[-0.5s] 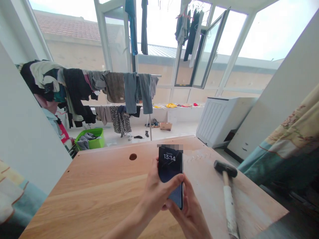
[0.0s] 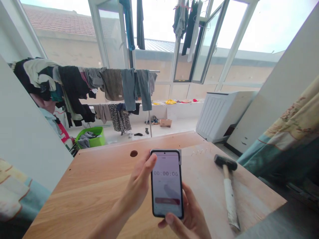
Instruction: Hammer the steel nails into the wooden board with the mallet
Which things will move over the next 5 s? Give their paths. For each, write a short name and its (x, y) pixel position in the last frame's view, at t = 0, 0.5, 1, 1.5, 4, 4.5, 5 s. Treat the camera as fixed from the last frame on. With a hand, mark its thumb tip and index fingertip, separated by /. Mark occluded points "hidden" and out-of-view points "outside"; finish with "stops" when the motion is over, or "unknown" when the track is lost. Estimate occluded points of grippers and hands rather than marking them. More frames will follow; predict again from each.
black smartphone: (166, 184) (164, 187) (172, 176) (167, 175) (147, 146) stops
pale wooden board: (222, 191) (222, 191) (222, 191) (222, 191) (167, 198) (161, 201) (161, 201)
left hand: (153, 155)/(160, 152) (154, 154)/(160, 149) (177, 186)/(166, 151) (176, 177)/(165, 155) (133, 170)/(134, 166) (131, 176)/(134, 174) (138, 173)/(139, 171)
right hand: (169, 212)/(173, 181) (168, 221)/(175, 183) (177, 209)/(178, 173) (169, 209)/(170, 174) unknown

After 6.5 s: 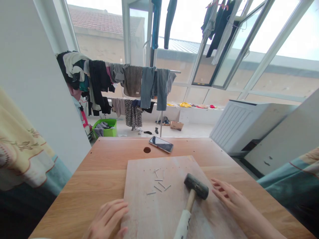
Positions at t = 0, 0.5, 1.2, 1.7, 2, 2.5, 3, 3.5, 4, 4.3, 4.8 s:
black-headed mallet: (190, 203) (190, 203) (190, 203) (190, 203) (201, 203) (212, 184) (218, 186) (218, 185) (216, 186) (214, 187) (213, 187)
pale wooden board: (172, 201) (132, 205) (141, 203) (177, 192) stops
steel nail: (163, 173) (163, 173) (163, 173) (163, 173) (170, 170) (179, 165) (196, 163) stops
left hand: (124, 230)/(130, 213) (62, 228)/(71, 211) outside/(95, 222) (140, 198)/(145, 195) (166, 171)/(166, 170) (176, 167)/(179, 166) (193, 164)/(197, 164) (189, 167)/(193, 168) (191, 167)/(195, 167) (191, 168)/(195, 166) (191, 169)/(196, 163)
right hand: (212, 186)/(207, 179) (176, 189)/(173, 176) (187, 202)/(181, 187) (213, 207)/(208, 198) (193, 208)/(194, 213) (209, 184)/(210, 171) (212, 180)/(210, 184) (213, 180)/(211, 172) (212, 181)/(206, 172) (211, 181)/(206, 170) (212, 185)/(206, 171)

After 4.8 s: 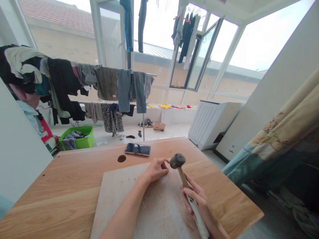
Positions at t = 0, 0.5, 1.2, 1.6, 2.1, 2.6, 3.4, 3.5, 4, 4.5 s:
steel nail: hidden hidden (160, 174) (170, 166) (169, 168) stops
left hand: (168, 172)/(172, 165) (168, 172)/(172, 165) (159, 181)/(161, 173) (171, 169)/(171, 164) (169, 170)/(171, 167) (169, 170)/(172, 166) (170, 175)/(170, 164) (164, 184)/(166, 175) (160, 178)/(165, 178) (160, 171)/(164, 171)

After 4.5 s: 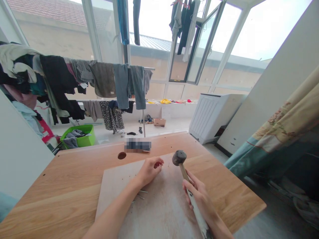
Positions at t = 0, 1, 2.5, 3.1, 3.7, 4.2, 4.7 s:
black-headed mallet: (188, 185) (179, 185) (181, 184) (173, 184) stops
left hand: (160, 166)/(164, 166) (160, 167)/(165, 159) (155, 167)/(158, 167) (155, 168)/(159, 162) (153, 169)/(155, 165) (146, 176)/(152, 173) (146, 170)/(149, 169)
right hand: (182, 179)/(180, 168) (174, 182)/(170, 169) (177, 181)/(173, 168) (170, 180)/(166, 168) (168, 184)/(164, 172) (169, 183)/(165, 170) (169, 183)/(166, 169)

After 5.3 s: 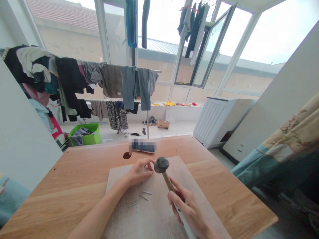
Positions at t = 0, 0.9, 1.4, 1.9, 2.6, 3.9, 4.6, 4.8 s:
black-headed mallet: (172, 192) (173, 191) (173, 192) (174, 192) (173, 191) (167, 189) stops
steel nail: hidden hidden (146, 181) (148, 169) (147, 170) hidden (146, 173) (146, 173)
steel nail: (145, 198) (145, 198) (145, 198) (145, 198) (145, 198) (149, 193) (139, 174) (140, 175)
left hand: (152, 172)/(157, 166) (140, 181)/(141, 176) (143, 179)/(147, 178) (145, 171)/(149, 172) (145, 175)/(147, 173) (146, 198)/(147, 199) (136, 176)/(139, 181) (137, 176)/(140, 180)
right hand: (170, 190)/(164, 176) (170, 190)/(166, 177) (170, 190)/(167, 176) (170, 190)/(166, 176) (170, 188)/(165, 175) (163, 185)/(161, 171) stops

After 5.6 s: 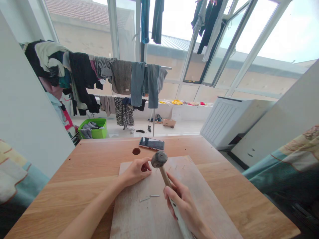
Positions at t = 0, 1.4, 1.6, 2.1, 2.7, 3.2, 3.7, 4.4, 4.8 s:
black-headed mallet: (169, 188) (173, 188) (173, 188) (172, 187) (162, 191) (160, 194) (167, 189) (166, 190) (165, 191)
steel nail: (155, 196) (142, 171) (144, 171) (145, 170) (144, 169) (143, 171) stops
steel nail: (144, 200) (144, 200) (144, 200) (144, 200) (144, 200) (144, 200) (141, 188) (138, 173) (139, 172)
left hand: (150, 173)/(151, 170) (137, 173)/(140, 176) (139, 172)/(141, 177) (142, 173)/(148, 168) (143, 173)/(146, 170) (141, 173)/(143, 171) (144, 204)/(144, 203) (134, 174)/(136, 179) (136, 173)/(140, 175)
right hand: (166, 185)/(161, 171) (169, 183)/(167, 170) (169, 183)/(167, 170) (168, 183)/(165, 169) (158, 189)/(154, 174) (156, 191)/(152, 176) (163, 184)/(162, 170) (162, 185)/(160, 171) (160, 187)/(158, 172)

